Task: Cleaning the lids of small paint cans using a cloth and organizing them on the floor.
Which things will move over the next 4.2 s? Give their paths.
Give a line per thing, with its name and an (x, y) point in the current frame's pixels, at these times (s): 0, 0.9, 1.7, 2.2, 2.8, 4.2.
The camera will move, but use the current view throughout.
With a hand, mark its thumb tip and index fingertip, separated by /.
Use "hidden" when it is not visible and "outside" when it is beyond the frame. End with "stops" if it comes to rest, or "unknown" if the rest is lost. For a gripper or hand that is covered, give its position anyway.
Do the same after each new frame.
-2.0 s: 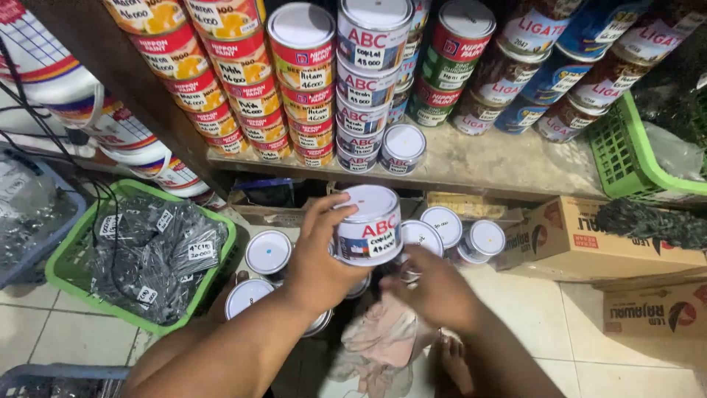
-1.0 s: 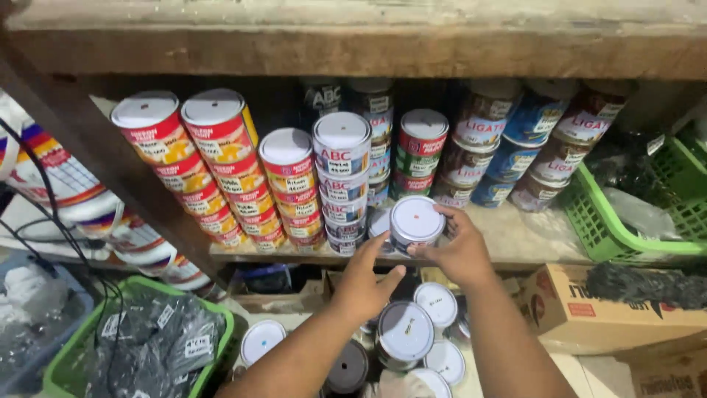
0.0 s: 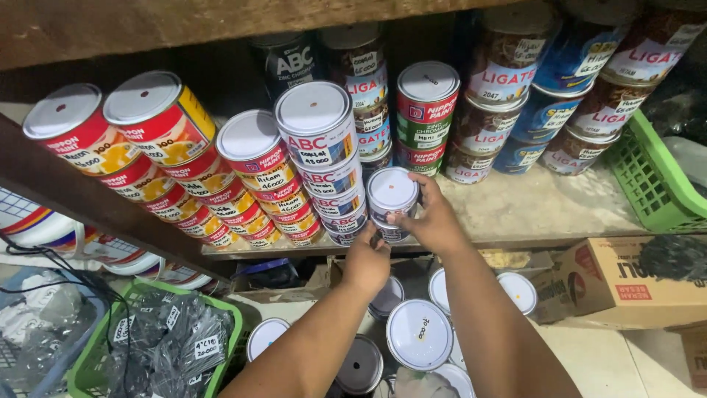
small ABC paint can with red-dotted white lid: (453, 383) (453, 383) (453, 383) (453, 383) (453, 383) outside
stained whitish-pink cloth: (420, 386) (420, 386) (420, 386) outside outside outside
left hand: (384, 246)/(369, 224) (389, 253)/(367, 227) (403, 360)/(398, 318) outside outside outside
right hand: (389, 223)/(412, 177) (419, 185)/(435, 164) (424, 338)/(415, 340) outside outside outside

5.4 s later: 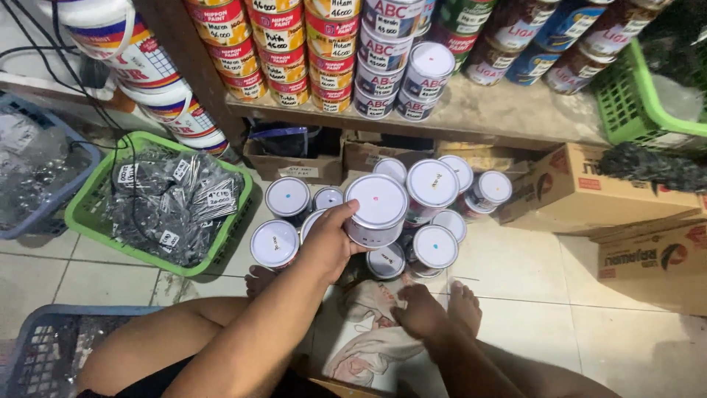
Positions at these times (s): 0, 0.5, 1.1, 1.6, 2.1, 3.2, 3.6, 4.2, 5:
small ABC paint can with red-dotted white lid: (376, 211) (357, 224) (398, 198) (401, 171) (394, 189) (377, 171) (382, 176) (396, 163) (404, 222)
stained whitish-pink cloth: (370, 334) (374, 326) (394, 317) (484, 212) (432, 204) (411, 202) (411, 211) (418, 211) (451, 236)
left hand: (353, 203)/(362, 203) (334, 190)/(372, 196) (378, 220)/(386, 158) (391, 169)/(378, 143) (381, 181)/(396, 182) (354, 153)/(378, 160) (357, 162)/(383, 168) (388, 157)/(376, 133) (399, 209)/(413, 185)
right hand: (394, 305)/(402, 295) (430, 293)/(438, 290) (430, 308)/(436, 309) (545, 182)/(524, 160) (435, 179)/(425, 149) (416, 185)/(420, 156) (418, 181)/(432, 157) (446, 156)/(448, 147) (431, 168)/(424, 167)

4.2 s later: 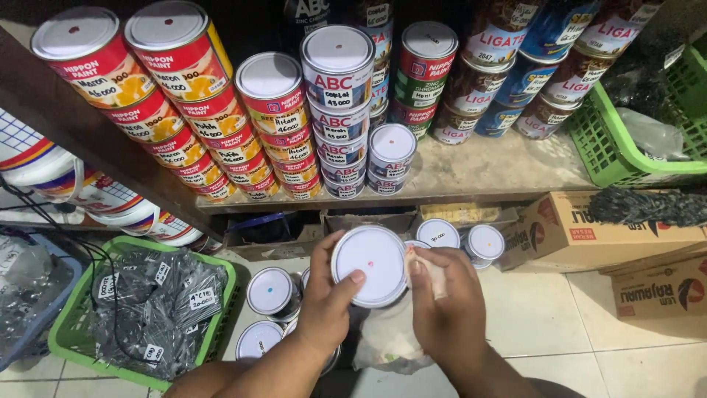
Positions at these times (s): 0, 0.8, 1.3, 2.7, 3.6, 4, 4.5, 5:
small ABC paint can with red-dotted white lid: (369, 266) (387, 329) (388, 324) (388, 283) (392, 303) (365, 255) (366, 260) (364, 262)
stained whitish-pink cloth: (395, 329) (436, 358) (435, 357) (408, 343) (414, 350) (387, 335) (381, 323) (388, 324)
left hand: (355, 273)/(343, 237) (376, 325)/(391, 285) (376, 321)/(394, 279) (372, 274)/(365, 267) (379, 279)/(367, 279) (351, 248)/(356, 245) (355, 253)/(372, 251) (348, 255)/(367, 252)
right hand: (415, 267)/(417, 252) (399, 287)/(393, 283) (412, 290)/(408, 289) (427, 260)/(422, 259) (417, 264)/(413, 265) (399, 269)/(402, 270) (387, 284)/(395, 266) (401, 262)/(402, 251)

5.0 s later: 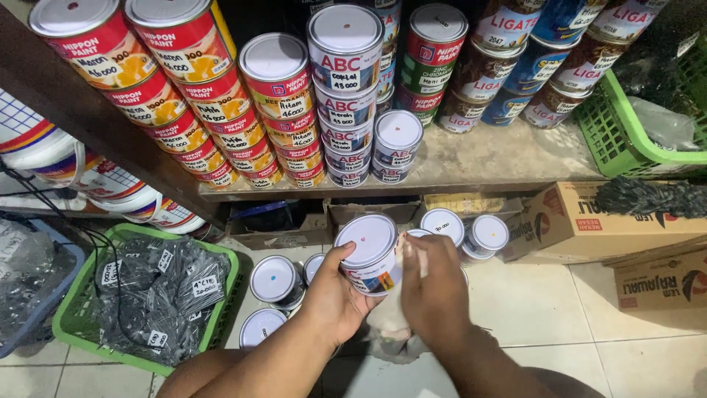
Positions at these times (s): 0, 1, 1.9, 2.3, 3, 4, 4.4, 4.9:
small ABC paint can with red-dotted white lid: (369, 253) (368, 258) (378, 296) (382, 271) (406, 265) (367, 253) (366, 246) (355, 242)
stained whitish-pink cloth: (393, 315) (397, 300) (405, 351) (381, 331) (412, 338) (382, 317) (392, 304) (383, 307)
left hand: (353, 246)/(372, 244) (345, 251)/(368, 246) (358, 277)/(383, 264) (359, 269)/(359, 256) (413, 307)/(378, 230) (349, 238)/(365, 240) (350, 235)/(372, 245) (337, 233)/(355, 232)
right hand: (407, 253)/(408, 242) (385, 300)/(410, 243) (420, 273)/(408, 241) (387, 286)/(416, 247) (418, 247)/(418, 228) (379, 289)/(413, 242) (356, 316)/(341, 280) (389, 296)/(364, 278)

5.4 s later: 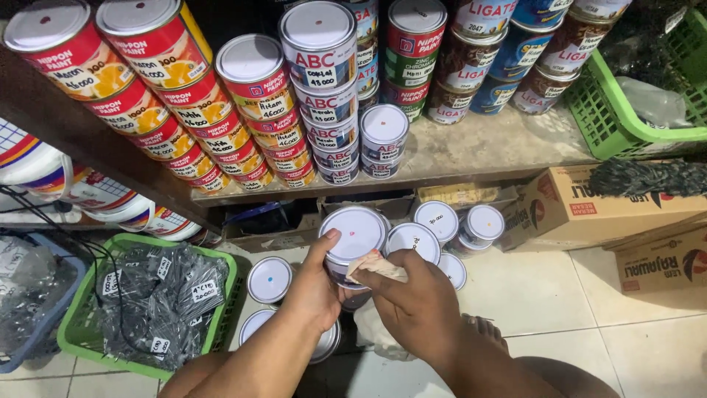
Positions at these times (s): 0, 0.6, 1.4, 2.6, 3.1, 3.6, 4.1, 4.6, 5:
small ABC paint can with red-dotted white lid: (355, 244) (358, 258) (362, 265) (378, 274) (357, 247) (352, 252) (353, 253) (352, 256) (371, 294)
stained whitish-pink cloth: (376, 304) (402, 317) (403, 324) (416, 326) (374, 298) (377, 300) (382, 305) (380, 305) (409, 342)
left hand: (336, 232)/(357, 235) (332, 249)/(337, 250) (346, 264)/(335, 248) (368, 269)/(356, 259) (337, 236)/(362, 237) (330, 235)/(357, 242) (331, 237)/(360, 243) (325, 240)/(355, 245) (347, 265)/(381, 268)
right hand: (384, 282)/(359, 273) (397, 275)/(380, 260) (404, 258)/(408, 270) (417, 257)/(417, 258) (375, 297)/(374, 271) (368, 287)/(378, 268) (376, 290)/(379, 269) (367, 294)/(385, 268) (412, 246)/(405, 265)

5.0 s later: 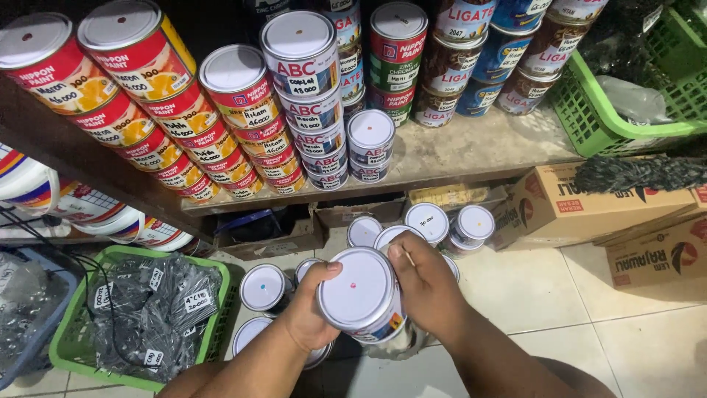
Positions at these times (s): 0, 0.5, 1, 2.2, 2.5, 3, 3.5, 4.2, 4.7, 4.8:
small ABC paint can with red-dotted white lid: (360, 294) (345, 280) (373, 290) (351, 287) (360, 294) (360, 290) (366, 292) (355, 263) (364, 275) (363, 273)
stained whitish-pink cloth: (398, 341) (387, 321) (390, 338) (384, 324) (388, 334) (390, 327) (411, 309) (391, 301) (378, 331) (380, 333)
left hand: (335, 266)/(370, 269) (313, 268)/(347, 257) (348, 270)/(376, 254) (326, 272)/(342, 262) (334, 277)/(347, 264) (336, 274)/(347, 261) (332, 273)/(367, 259) (323, 257)/(336, 242) (337, 265)/(343, 259) (338, 262)/(340, 253)
right hand: (397, 245)/(392, 265) (394, 251)/(374, 244) (388, 279)/(379, 245) (465, 333)/(467, 314) (467, 333)/(470, 319) (464, 336)/(467, 317) (431, 271)/(414, 234) (413, 253)/(414, 228) (382, 257)/(367, 235) (380, 255)/(367, 233)

